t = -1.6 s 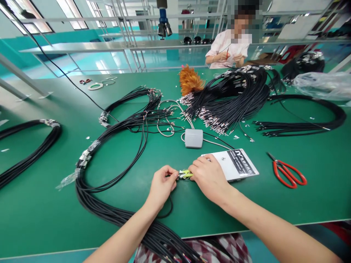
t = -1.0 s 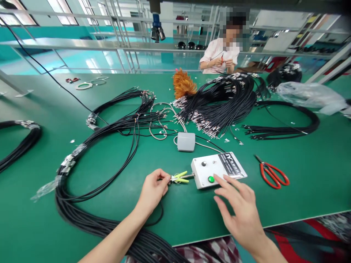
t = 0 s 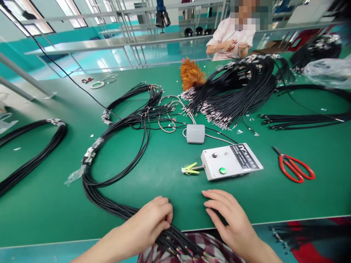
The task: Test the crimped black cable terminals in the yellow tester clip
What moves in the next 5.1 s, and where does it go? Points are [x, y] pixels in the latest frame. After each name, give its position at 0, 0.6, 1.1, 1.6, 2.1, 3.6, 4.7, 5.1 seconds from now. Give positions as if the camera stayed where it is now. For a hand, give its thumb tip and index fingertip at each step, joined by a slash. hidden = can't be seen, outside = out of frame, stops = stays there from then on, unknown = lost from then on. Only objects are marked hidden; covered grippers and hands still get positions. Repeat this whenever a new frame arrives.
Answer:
black cable: [171, 228] [196, 205] [195, 200] [195, 201] [196, 206] [174, 176] [175, 170] [168, 170]
left hand: [165, 225]/[168, 233] [200, 206]/[203, 218] [197, 202]/[198, 213] [198, 201]/[199, 215] [197, 206]/[197, 224] [176, 175]/[175, 182] [181, 168]/[179, 174] [177, 170]/[173, 177]
right hand: [212, 209]/[205, 206] [212, 206]/[207, 202] [212, 199]/[206, 197] [204, 201]/[202, 203] [200, 208]/[201, 213] [195, 172]/[194, 166] [229, 176]/[225, 172] [228, 182]/[225, 182]

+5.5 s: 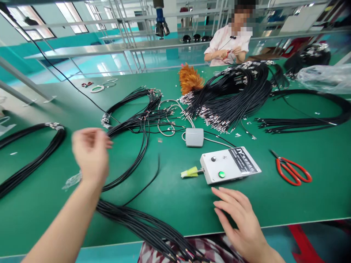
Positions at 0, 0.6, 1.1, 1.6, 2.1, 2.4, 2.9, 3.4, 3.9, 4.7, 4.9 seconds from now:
black cable: [149, 184] [130, 148] [153, 170] stops
black cable: hidden hidden [178, 239] [193, 211] [195, 210] [194, 204] [194, 203] [195, 203] [189, 200] [175, 176] [175, 175]
left hand: [116, 130]/[126, 135] [138, 172]/[146, 169] [170, 232]/[178, 243] [185, 209]/[186, 214] [200, 211]/[201, 222] [200, 205]/[203, 214] [199, 205]/[201, 211] [200, 197]/[196, 204] [188, 198]/[190, 206] [180, 174]/[177, 179] [181, 172]/[178, 177]
right hand: [221, 208]/[213, 205] [206, 210]/[198, 208] [206, 209]/[199, 207] [205, 210]/[200, 208] [212, 200]/[207, 203] [206, 208]/[203, 201] [203, 200]/[201, 202] [199, 201]/[200, 207] [196, 201]/[194, 199] [194, 171]/[194, 173] [195, 170]/[196, 174]

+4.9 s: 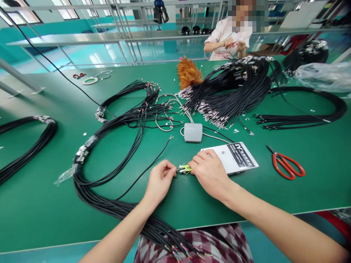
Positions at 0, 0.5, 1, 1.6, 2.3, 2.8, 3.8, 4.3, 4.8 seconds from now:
black cable: [173, 171] [175, 170] [166, 171] [149, 169] stops
black cable: hidden hidden hidden hidden [181, 208] [188, 199] [186, 198] [188, 196] [188, 194]
left hand: [179, 168]/[176, 173] [180, 167]/[177, 172] [175, 169]/[172, 174] [150, 158]/[149, 155] [171, 206]/[171, 211] [193, 199]/[194, 206] [195, 198]/[193, 202] [193, 195]/[191, 200] [188, 192]/[189, 200]
right hand: [193, 166]/[194, 169] [210, 169]/[209, 166] [224, 179]/[223, 184] [218, 203]/[212, 200] [215, 202]/[210, 200] [207, 193]/[202, 197] [196, 193]/[195, 200] [194, 196]/[194, 204] [193, 195]/[193, 198]

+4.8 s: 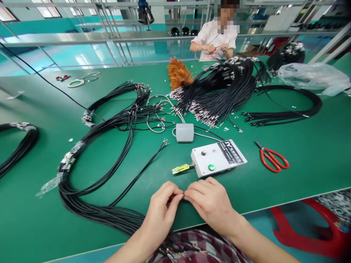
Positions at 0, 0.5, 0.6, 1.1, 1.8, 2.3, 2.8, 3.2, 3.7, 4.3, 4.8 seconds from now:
black cable: [182, 194] [165, 176] [165, 174] [167, 172] [152, 171] [144, 170] stops
black cable: hidden hidden hidden hidden hidden hidden [165, 235] [185, 209] [182, 202] [180, 200] [180, 200]
left hand: [181, 192]/[182, 201] [170, 173]/[166, 178] [170, 171]/[166, 176] [173, 168]/[169, 173] [158, 162]/[154, 167] [149, 190]/[162, 184] [152, 234]/[164, 238] [180, 210]/[187, 210] [185, 200]/[187, 210] [185, 198]/[184, 207] [187, 200]/[184, 208]
right hand: [186, 195]/[186, 198] [186, 168]/[183, 165] [185, 167]/[185, 168] [184, 170]/[184, 165] [214, 179]/[212, 182] [211, 198]/[203, 198] [208, 199]/[202, 199] [199, 200]/[196, 201] [197, 194]/[196, 200] [192, 201]/[191, 201] [194, 195]/[191, 197]

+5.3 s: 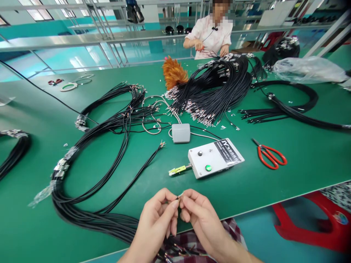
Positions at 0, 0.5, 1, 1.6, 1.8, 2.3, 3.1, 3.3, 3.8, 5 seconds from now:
black cable: [139, 174] [139, 174] [139, 174] [139, 174] [139, 174] [139, 174] [139, 174] [139, 174] [151, 160] [100, 153]
black cable: [174, 200] [178, 197] [175, 198] [168, 191] [163, 184] [164, 176] [165, 175] [158, 177] [157, 191] [157, 191]
left hand: [183, 198]/[178, 208] [184, 197]/[185, 196] [178, 195]/[176, 205] [170, 191]/[171, 198] [168, 180]/[162, 186] [169, 172]/[164, 178] [170, 171]/[166, 177] [164, 174]/[160, 179] [149, 178]/[147, 166] [109, 158]/[108, 157]
right hand: [182, 196]/[182, 204] [179, 195]/[182, 203] [185, 199]/[185, 204] [181, 188]/[179, 186] [184, 171]/[180, 169] [183, 166]/[184, 172] [215, 183]/[213, 187] [215, 178]/[213, 184] [205, 210]/[197, 214] [204, 207]/[194, 210]

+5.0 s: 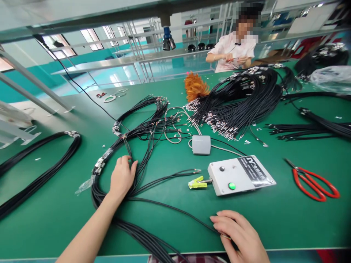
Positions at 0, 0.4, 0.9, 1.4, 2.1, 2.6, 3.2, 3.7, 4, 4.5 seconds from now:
black cable: [162, 180] [177, 190] hidden hidden hidden hidden hidden hidden hidden hidden
black cable: hidden hidden [188, 220] [196, 219] [195, 215] [195, 215] [194, 211] [188, 199] [182, 188] [184, 184]
left hand: [137, 161]/[136, 160] [169, 191]/[172, 197] [178, 217]/[180, 220] [197, 220]/[201, 232] [197, 216]/[199, 225] [206, 220]/[206, 220] [199, 207]/[195, 215] [190, 199]/[190, 207] [188, 185]/[183, 191] [191, 182]/[186, 188]
right hand: [226, 228]/[215, 228] [213, 257]/[208, 252] [203, 234]/[198, 227] [209, 214]/[209, 219] [203, 215]/[202, 217] [197, 218]/[200, 225] [204, 213]/[203, 216] [199, 200]/[201, 195] [200, 182]/[202, 183] [201, 181]/[203, 184]

